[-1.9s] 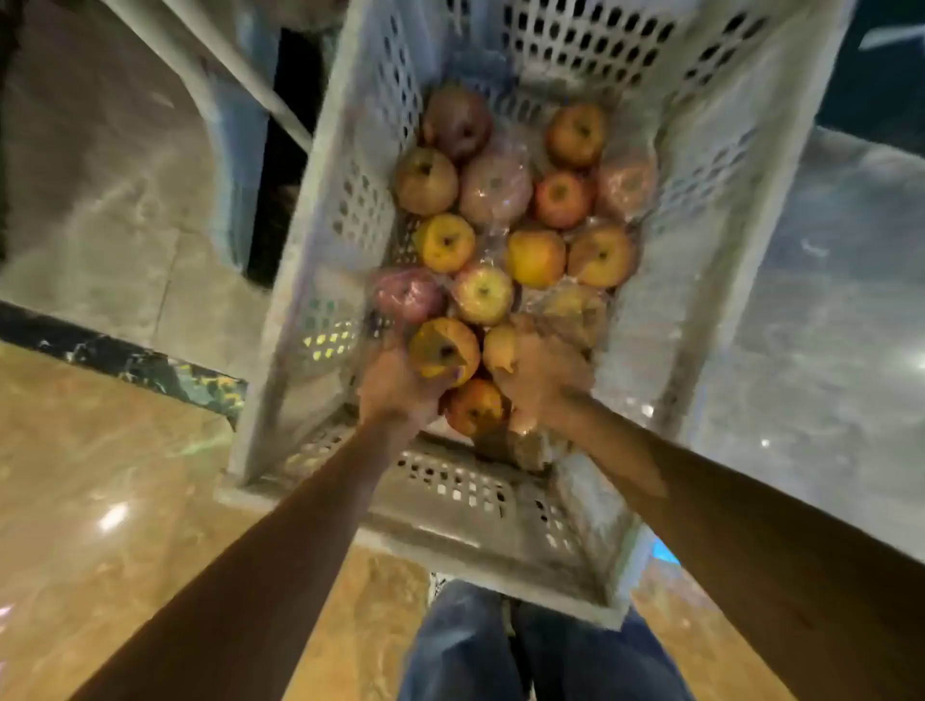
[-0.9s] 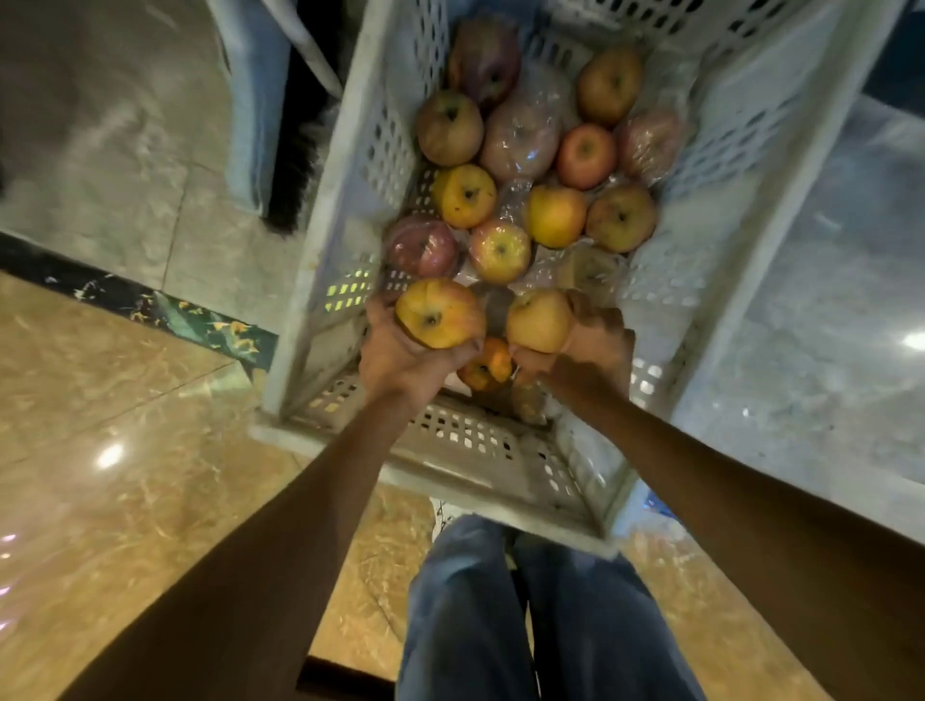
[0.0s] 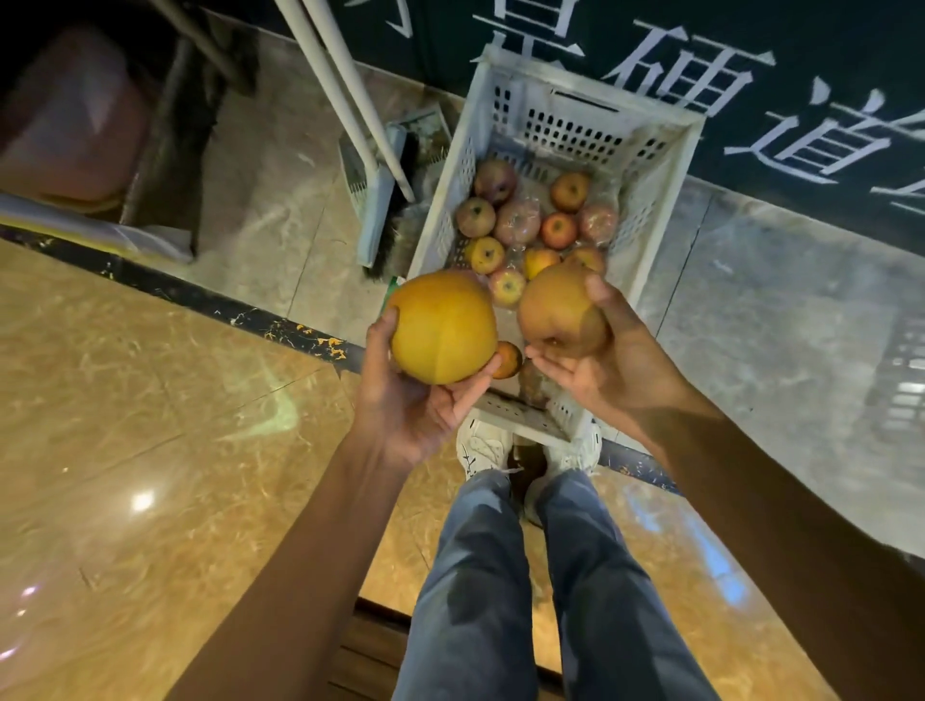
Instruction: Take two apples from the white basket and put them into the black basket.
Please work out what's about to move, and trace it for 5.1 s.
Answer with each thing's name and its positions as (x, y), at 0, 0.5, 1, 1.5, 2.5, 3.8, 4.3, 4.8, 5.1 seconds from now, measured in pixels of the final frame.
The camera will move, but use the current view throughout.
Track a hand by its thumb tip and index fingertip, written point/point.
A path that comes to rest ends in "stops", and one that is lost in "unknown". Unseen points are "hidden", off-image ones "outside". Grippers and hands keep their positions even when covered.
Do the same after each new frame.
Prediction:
yellow apple: (442, 327) (406, 353) (411, 349) (456, 321) (501, 317) (404, 288) (386, 288) (378, 296) (392, 285)
brownish apple: (567, 309) (568, 329) (569, 326) (580, 302) (628, 298) (580, 301) (577, 289) (585, 299) (585, 307)
left hand: (397, 306)/(469, 331) (337, 348)/(443, 332) (357, 333)/(453, 320) (468, 301)/(436, 270) (479, 286)/(491, 312) (417, 306)/(463, 310) (373, 269)/(505, 288) (384, 285)/(488, 274) (380, 276)/(485, 284)
right hand: (599, 283)/(547, 283) (602, 283)/(529, 301) (621, 304)/(522, 294) (631, 268)/(534, 285) (695, 262)/(573, 283) (635, 270)/(536, 287) (637, 261)/(527, 277) (650, 271)/(527, 288) (626, 257)/(532, 301)

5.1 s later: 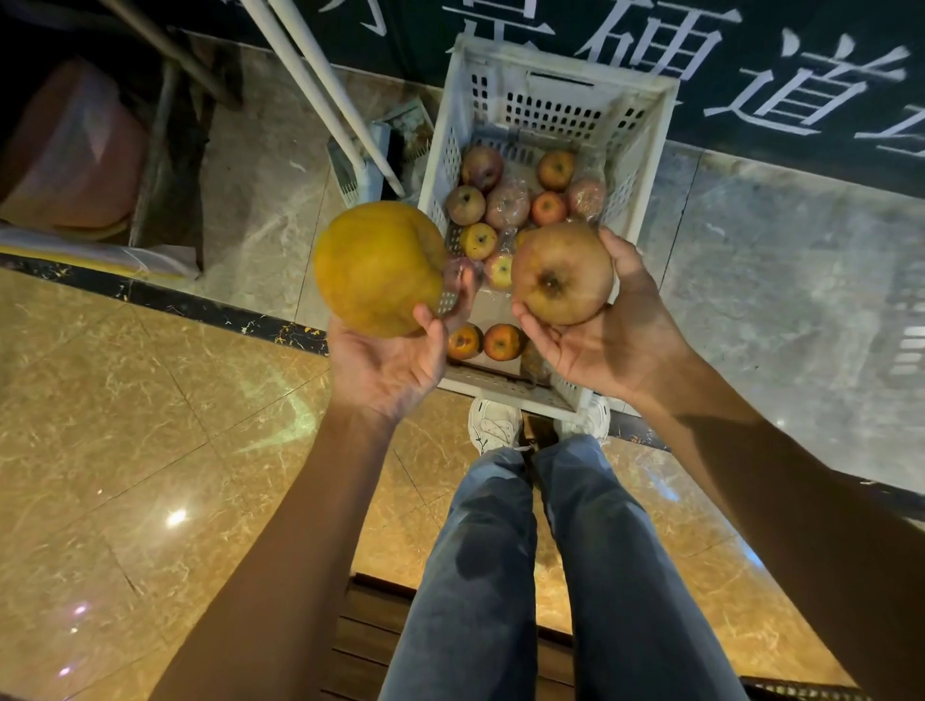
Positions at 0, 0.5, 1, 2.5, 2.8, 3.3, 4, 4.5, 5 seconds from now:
yellow apple: (382, 269) (372, 286) (383, 288) outside outside outside outside outside outside
brownish apple: (562, 272) (540, 283) (526, 279) outside outside outside outside outside outside
left hand: (370, 261)/(468, 261) (343, 279)/(426, 285) (353, 283)/(434, 294) outside outside outside outside outside outside
right hand: (592, 220)/(515, 273) (525, 274)/(534, 251) (491, 296)/(536, 220) unknown

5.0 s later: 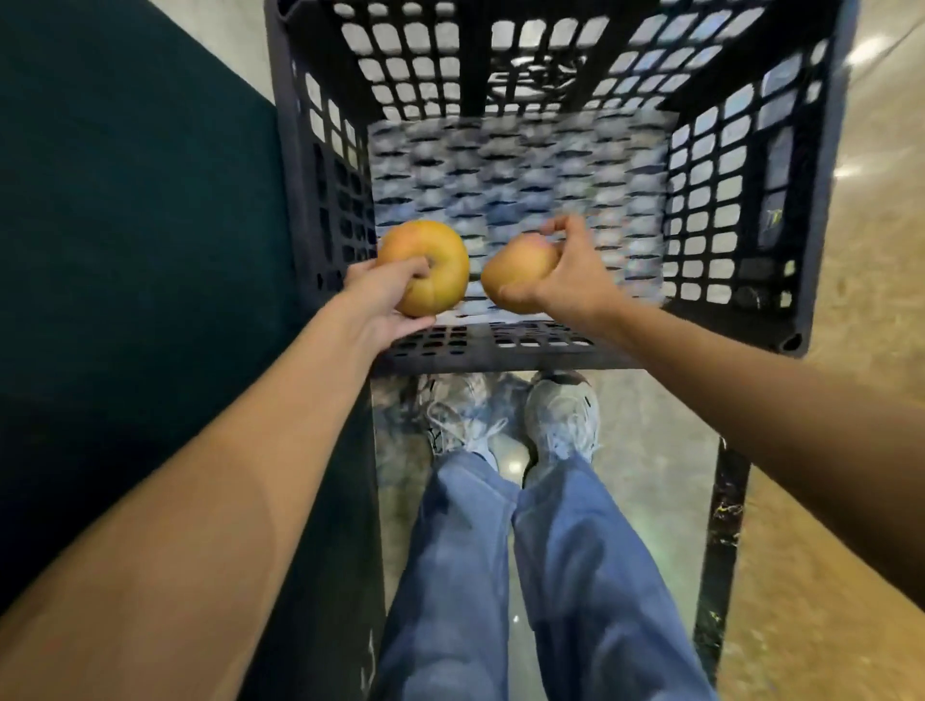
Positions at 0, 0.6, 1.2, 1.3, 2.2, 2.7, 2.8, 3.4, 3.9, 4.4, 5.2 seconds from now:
yellow apple: (423, 267) (422, 277) (415, 286) (414, 286) (417, 282) (416, 283) (415, 283) (419, 289) (419, 289) hidden hidden
brownish apple: (520, 273) (489, 276) (469, 282) (469, 281) (473, 282) (473, 273) (473, 272) (487, 268) (487, 268) hidden hidden
left hand: (435, 271)/(402, 264) (424, 278)/(393, 258) (406, 297)/(378, 278) (407, 296)/(374, 273) (434, 285)/(392, 251) (432, 286)/(388, 244) (432, 286)/(392, 243) (463, 291)/(429, 255) unknown
right hand: (495, 291)/(535, 234) (481, 303)/(489, 251) (455, 310)/(473, 255) (458, 316)/(473, 256) (483, 295)/(480, 251) (480, 304)/(473, 237) (483, 303)/(476, 235) (568, 328)/(587, 275) unknown

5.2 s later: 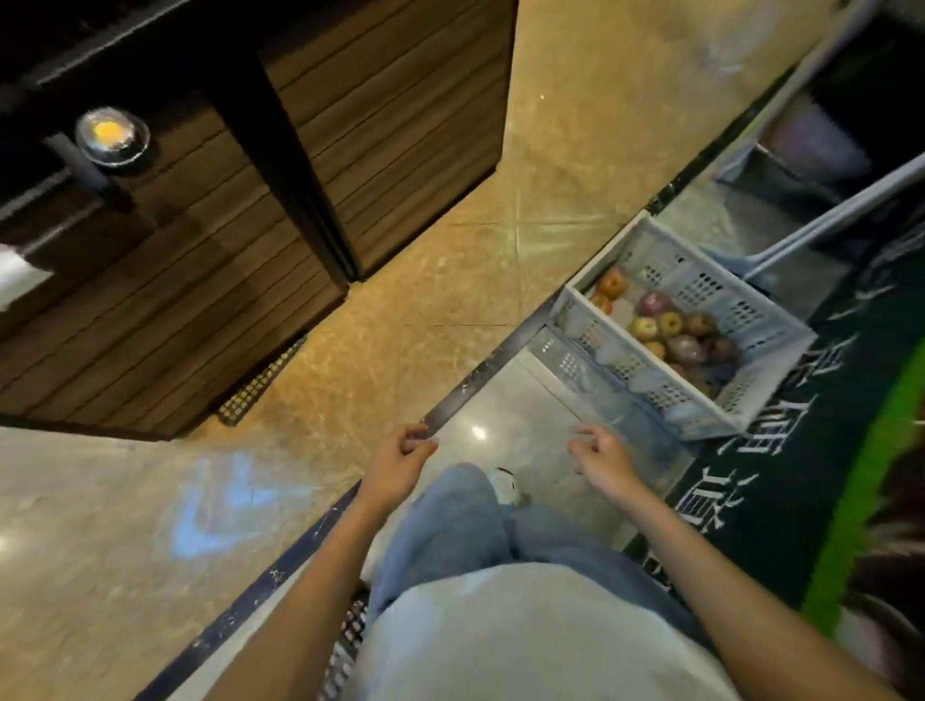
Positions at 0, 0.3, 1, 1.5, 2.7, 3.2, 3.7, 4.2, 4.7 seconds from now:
plastic-wrapped yellow-red apple: hidden hidden (589, 310) (589, 310) (590, 314) (627, 280) (635, 266) (668, 226) (671, 207)
pink apple with loose plastic wrap: hidden hidden (610, 326) (610, 326) (598, 339) (648, 321) (668, 322) (711, 294) (715, 296)
left hand: (430, 441)/(425, 433) (455, 377)/(452, 373) (657, 181)/(649, 186) (659, 253)/(647, 248) (594, 324)/(584, 312) (636, 287)/(617, 292) (638, 274)/(623, 270) (670, 213)/(655, 256) (668, 194)/(667, 242)
right hand: (566, 441)/(568, 432) (618, 361)/(619, 357) (724, 290)/(722, 298) (684, 293)/(687, 300) (590, 340)/(601, 326) (645, 309)/(659, 315) (680, 306)/(671, 318) (739, 274)/(694, 294) (744, 277)/(699, 295)

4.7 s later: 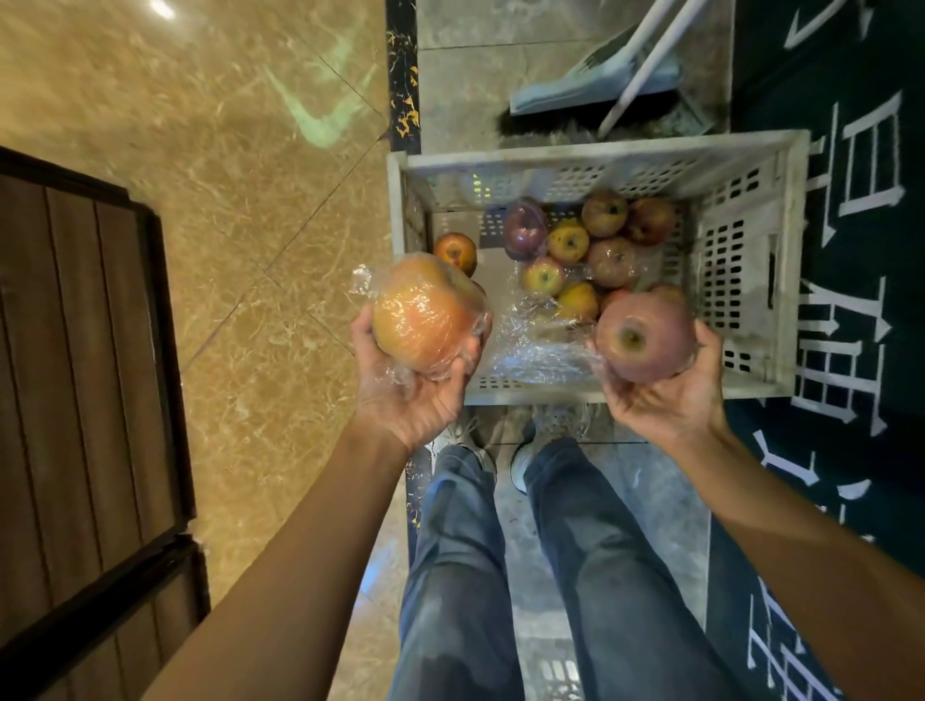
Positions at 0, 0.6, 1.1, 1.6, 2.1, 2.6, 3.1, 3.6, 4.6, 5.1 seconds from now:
plastic-wrapped yellow-red apple: (425, 312) (405, 328) (413, 307) (434, 306) (415, 298) (462, 324) (453, 335) hidden hidden (432, 339)
pink apple with loose plastic wrap: (646, 335) (628, 339) (626, 329) (609, 325) (585, 300) (577, 288) (560, 290) (563, 296) (567, 303) (579, 302)
orange-red apple: (467, 298) (467, 298) (467, 298) (467, 298) (467, 298) (467, 298) (467, 298) (466, 297) (458, 276) (405, 273)
left hand: (390, 294)/(481, 314) (357, 311)/(460, 319) (374, 281)/(441, 306) (469, 352)/(411, 266) (419, 277)/(416, 297) (482, 310)/(479, 321) (485, 320)/(444, 342) (486, 319)/(433, 298) (443, 252)/(462, 287) (445, 302)/(382, 240)
right hand: (696, 326)/(611, 330) (676, 328)/(592, 315) (675, 309)/(600, 310) (642, 295)/(586, 310) (603, 267)/(572, 293) (576, 263)/(567, 278) (565, 273)/(550, 272) (559, 276)/(555, 279) (558, 283)/(572, 288) (571, 281)/(582, 283)

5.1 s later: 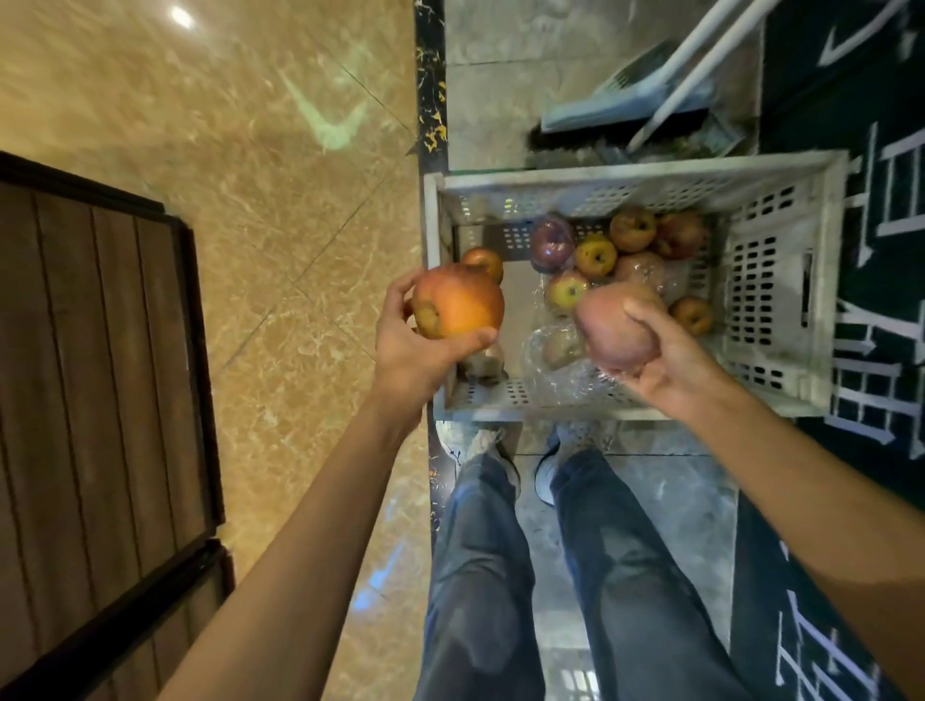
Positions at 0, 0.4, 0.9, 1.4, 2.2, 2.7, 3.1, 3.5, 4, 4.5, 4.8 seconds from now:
pink apple with loose plastic wrap: (619, 325) (604, 353) (597, 333) (580, 322) (584, 316) (546, 360) (544, 352) (537, 371) (560, 333) (612, 344) (608, 342)
orange-red apple: (458, 304) (446, 354) (354, 327) (295, 319) (403, 358) (412, 344) (436, 361) (457, 369) (290, 362) (330, 333) (391, 311)
left hand: (497, 331)/(433, 269) (482, 380)/(435, 298) (372, 312)/(396, 314) (294, 321)/(411, 307) (384, 347)/(453, 342) (377, 321)/(475, 318) (389, 331)/(497, 319) (403, 332)/(512, 324) (261, 348)/(388, 330) (302, 329)/(424, 318) (444, 344)/(386, 301)
right hand: (615, 307)/(621, 306) (600, 334)/(605, 330) (625, 299)/(563, 328) (622, 302)/(541, 321) (634, 297)/(546, 302) (528, 377)/(550, 306) (517, 365)/(555, 299) (520, 370)/(520, 356) (626, 293)/(594, 289) (644, 301)/(529, 313) (605, 294)/(553, 303)

